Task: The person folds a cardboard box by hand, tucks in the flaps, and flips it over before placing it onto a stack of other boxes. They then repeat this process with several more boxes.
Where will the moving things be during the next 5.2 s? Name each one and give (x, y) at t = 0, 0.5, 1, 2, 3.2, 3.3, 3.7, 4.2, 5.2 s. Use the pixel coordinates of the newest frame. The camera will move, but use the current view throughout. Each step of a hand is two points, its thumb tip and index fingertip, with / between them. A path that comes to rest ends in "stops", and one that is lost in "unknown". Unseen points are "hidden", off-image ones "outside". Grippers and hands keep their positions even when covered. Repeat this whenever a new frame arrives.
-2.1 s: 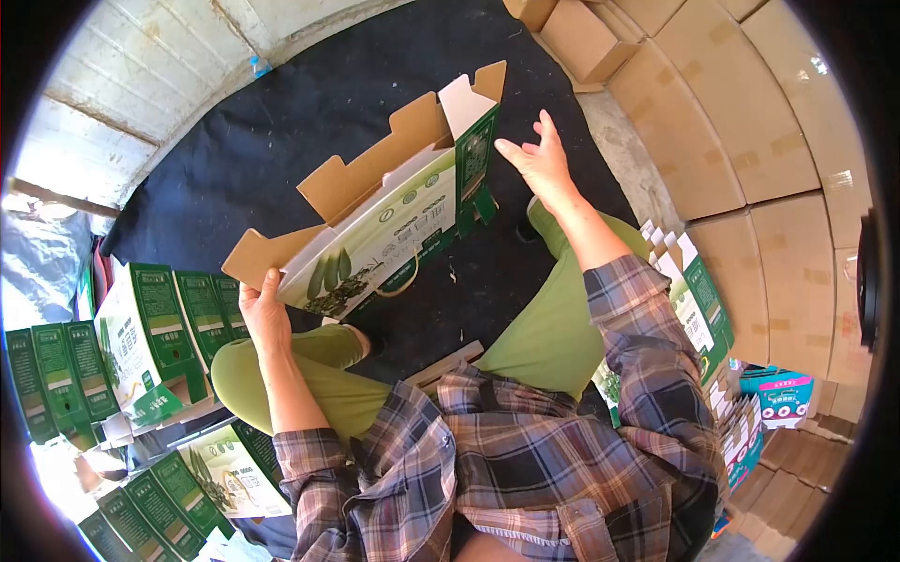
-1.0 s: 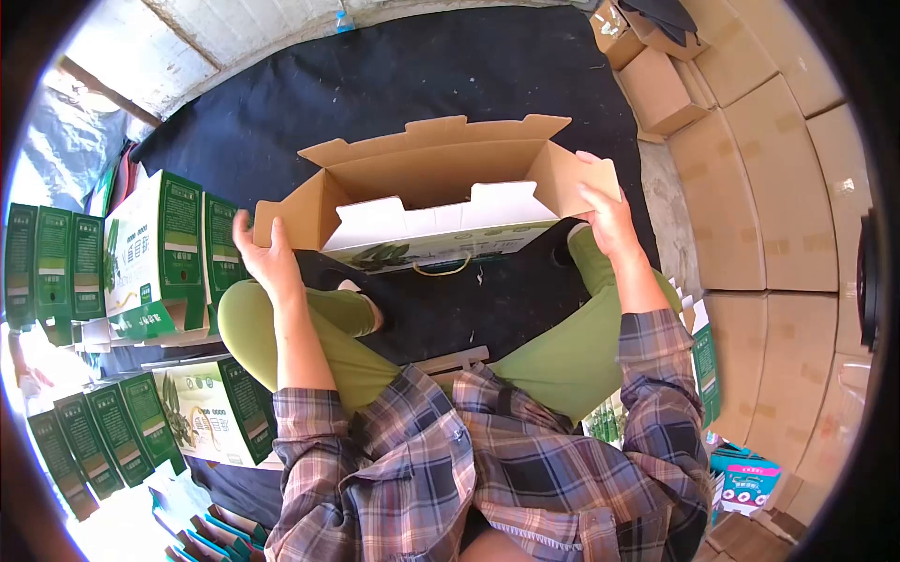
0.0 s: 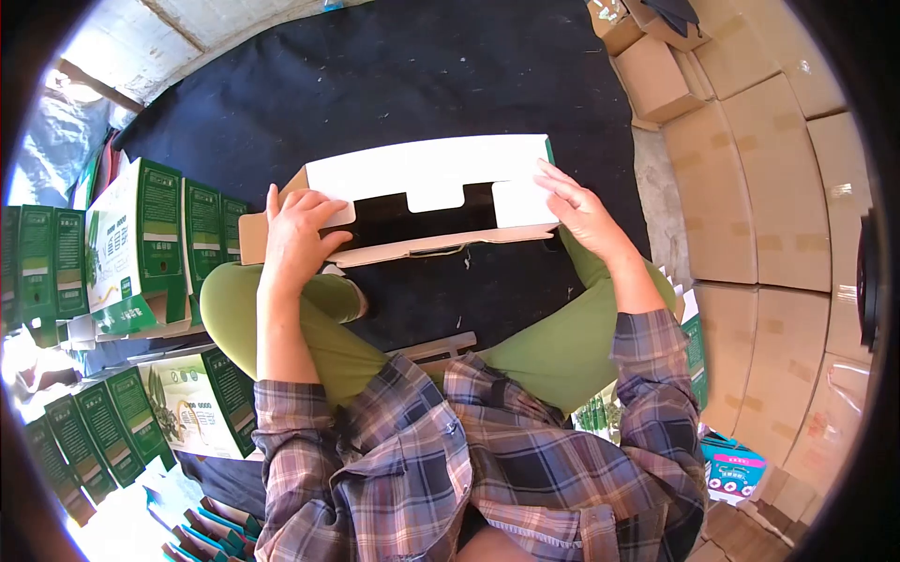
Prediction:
green and white printed cardboard box: (429, 200) (429, 196) (429, 193) (441, 213) (441, 192) (443, 195) (448, 195) (445, 202) (444, 204)
left hand: (340, 229)/(341, 202) (345, 238)/(320, 183) (379, 227)/(368, 197) (296, 184)/(317, 178) (334, 203)/(331, 210) (335, 212)/(331, 208) (340, 238)/(328, 193) (342, 249)/(330, 190) (344, 258)/(330, 197)
right hand: (548, 202)/(535, 172) (536, 197)/(529, 172) (514, 226)/(510, 180) (573, 163)/(551, 168) (558, 186)/(557, 201) (559, 197)/(557, 201) (571, 208)/(569, 187) (560, 206)/(563, 181) (556, 202)/(558, 181)

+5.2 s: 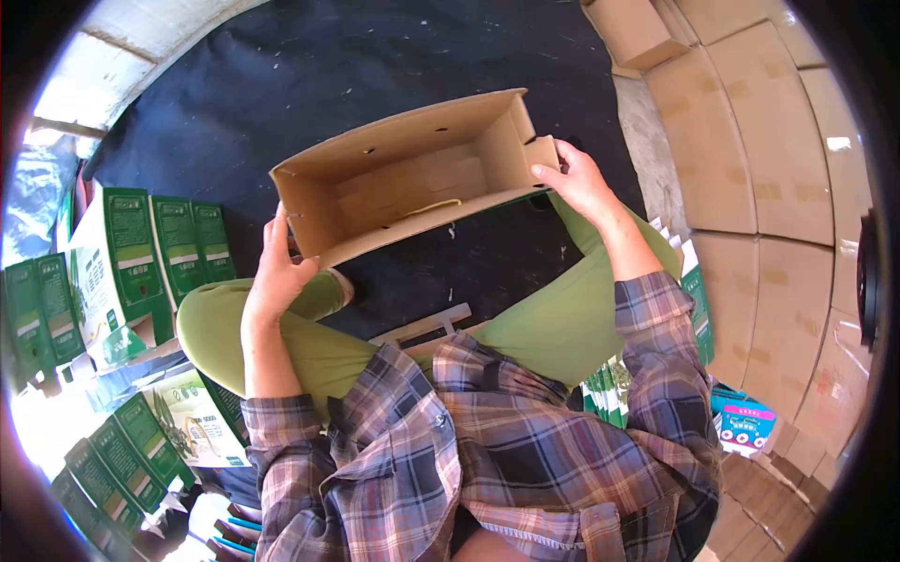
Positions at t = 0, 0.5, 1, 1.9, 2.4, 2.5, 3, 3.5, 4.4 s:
green and white printed cardboard box: (411, 178) (407, 180) (413, 179) (419, 172) (421, 161) (422, 159) (409, 153) (285, 53) (187, 489)
left hand: (311, 253)/(287, 190) (317, 258)/(286, 190) (350, 255)/(308, 187) (358, 245)/(342, 193) (370, 239)/(347, 182) (368, 239)/(348, 183) (366, 222)/(348, 188) (226, 184)/(192, 172) (215, 500)/(209, 485)
right hand: (536, 161)/(536, 138) (506, 174)/(510, 122) (502, 143)/(497, 109) (497, 191)/(477, 141) (496, 192)/(472, 133) (494, 194)/(470, 139) (311, 378)/(234, 368) (669, 147)/(664, 127) (629, 205)/(630, 191)

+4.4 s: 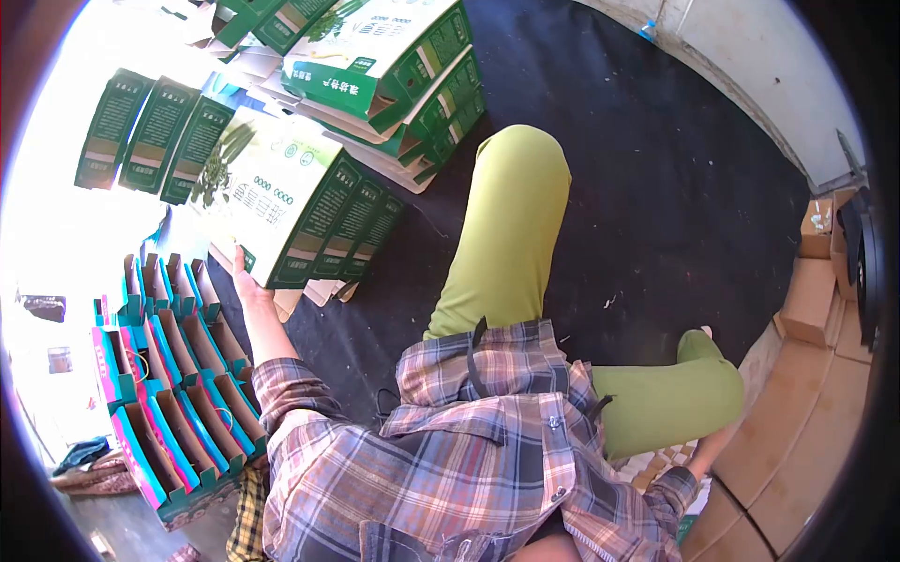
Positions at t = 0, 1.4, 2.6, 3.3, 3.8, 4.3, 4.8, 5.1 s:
green and white printed cardboard box: (278, 197) (332, 161) stops
green and white printed cardboard box: (668, 492) (676, 472) (742, 499) (764, 265) (737, 233) (747, 239) (741, 239) (736, 235)
left hand: (239, 243)/(249, 231) (275, 120)/(261, 107) (601, 206)/(618, 199) (597, 97)/(600, 92) (577, 122)/(587, 116) (609, 167)/(611, 158) (610, 159)/(610, 148) (603, 147)/(603, 141)
right hand: (715, 408)/(723, 400) (609, 449)/(632, 448) (729, 532)/(742, 520) (792, 382)/(804, 368) (782, 306)/(774, 296) (763, 297)/(779, 293) (731, 322)/(771, 299) (755, 324)/(777, 302)

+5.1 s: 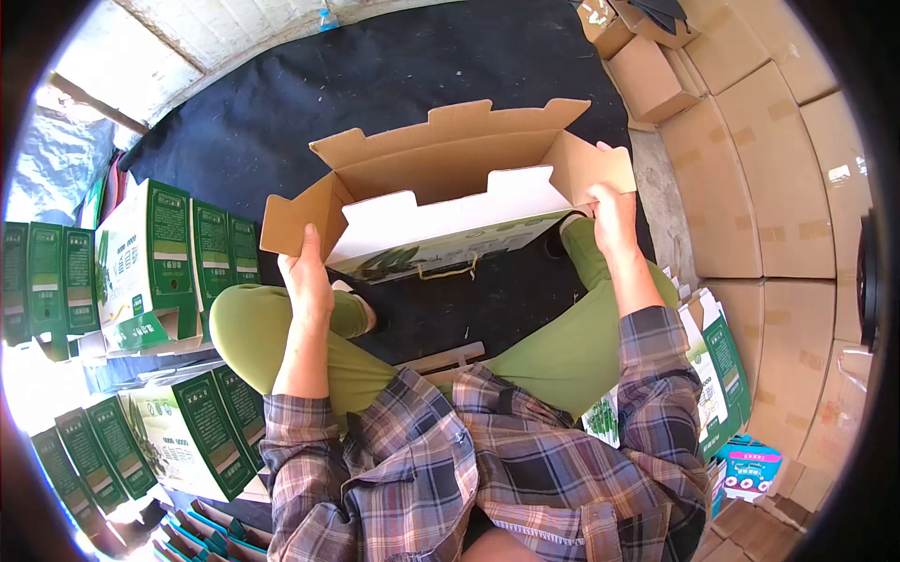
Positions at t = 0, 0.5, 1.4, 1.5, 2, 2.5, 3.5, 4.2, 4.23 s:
green and white printed cardboard box: (447, 204) (448, 200) (430, 214) (430, 216) (440, 209) (443, 209) stops
left hand: (308, 219)/(309, 207) (283, 199)/(269, 146) (335, 232)/(316, 198) (262, 227)/(242, 204) (376, 229)/(359, 187) (401, 258)/(392, 218) (308, 195)/(322, 180) (338, 228)/(345, 226) (338, 228)/(345, 227)
right hand: (592, 184)/(598, 141) (597, 202)/(598, 162) (550, 216)/(546, 190) (549, 215)/(545, 190) (546, 202)/(544, 175) (530, 240)/(523, 202) (572, 187)/(555, 189) (549, 222)/(546, 217) (550, 222)/(546, 217)

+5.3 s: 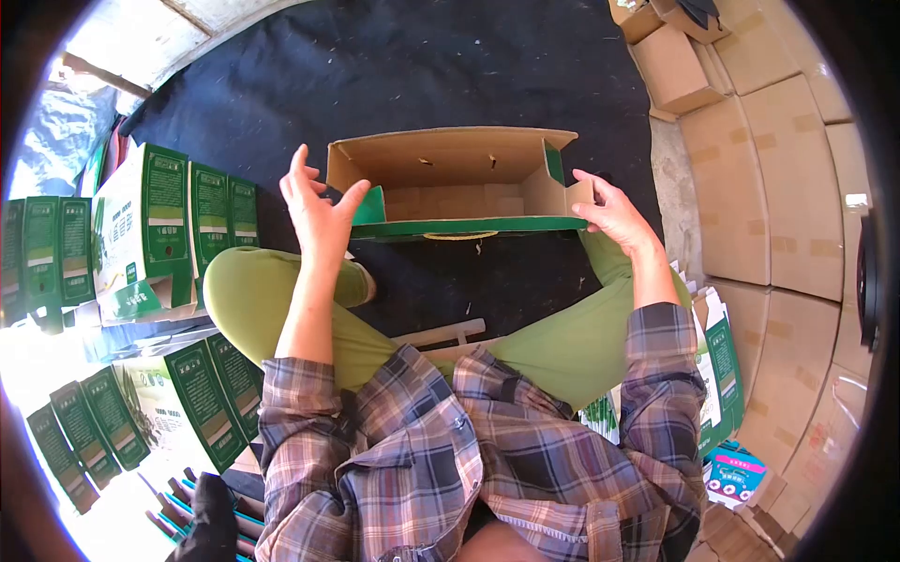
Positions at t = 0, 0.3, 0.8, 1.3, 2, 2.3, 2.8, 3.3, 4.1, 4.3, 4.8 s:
green and white printed cardboard box: (457, 185) (463, 187) (460, 186) (457, 185) (448, 186) (439, 187) (203, 91) (92, 229) (107, 218) stops
green and white printed cardboard box: (713, 368) (713, 368) (713, 368) (713, 368) (713, 368) (713, 368) (713, 368) (713, 368) (688, 382) (685, 389) (704, 393)
left hand: (358, 180)/(302, 142) (387, 219)/(375, 164) (392, 222)/(372, 178) (399, 220)/(397, 184) (411, 237)/(412, 182) (425, 235)/(407, 187) (163, 179)/(175, 167) (76, 283)/(89, 268) (94, 269)/(84, 271) (164, 197)/(145, 182) (365, 192)/(372, 169)
right hand: (574, 202)/(573, 170) (569, 189)/(573, 169) (557, 166)/(554, 165) (538, 232)/(532, 179) (532, 234)/(523, 175) (551, 200)/(555, 150) (656, 169)/(656, 146) (660, 278)/(668, 264) (606, 376)/(636, 346) (603, 393)/(631, 359) (656, 387)/(668, 366)

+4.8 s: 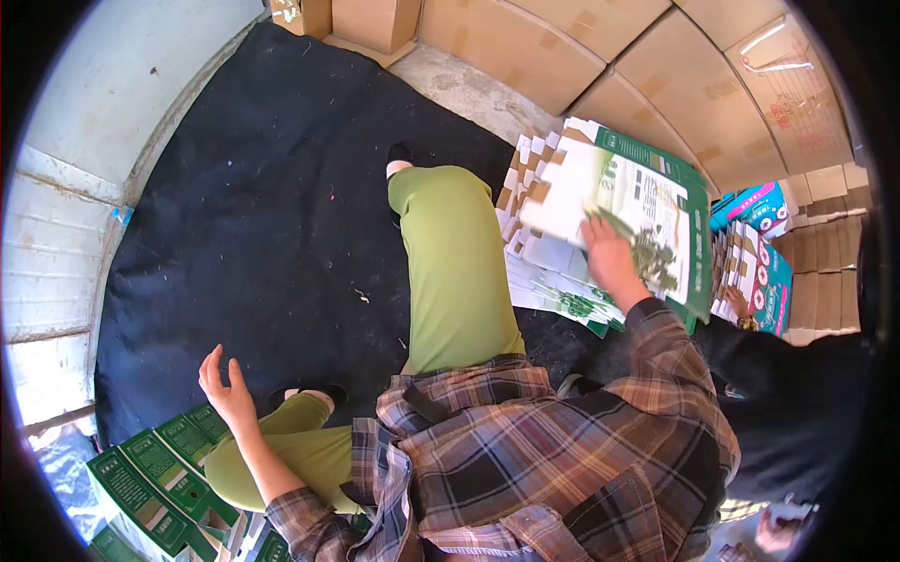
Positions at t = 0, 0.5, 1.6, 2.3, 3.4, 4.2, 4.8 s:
green and white printed cardboard box: (626, 218) (482, 36) (164, 329) (151, 357) (146, 375) (109, 428) (148, 390)
left hand: (230, 360)/(218, 343) (221, 354)/(214, 344) (190, 385)/(184, 374) (191, 386)/(181, 371) (229, 370)/(211, 365) (176, 414)/(151, 409) (224, 357)/(192, 341)
right hand: (595, 246)/(587, 219) (566, 22)/(559, 3) (293, 138)/(312, 104) (317, 169)/(308, 113) (337, 191)/(313, 154) (299, 235)/(299, 215) (301, 246)/(273, 213)

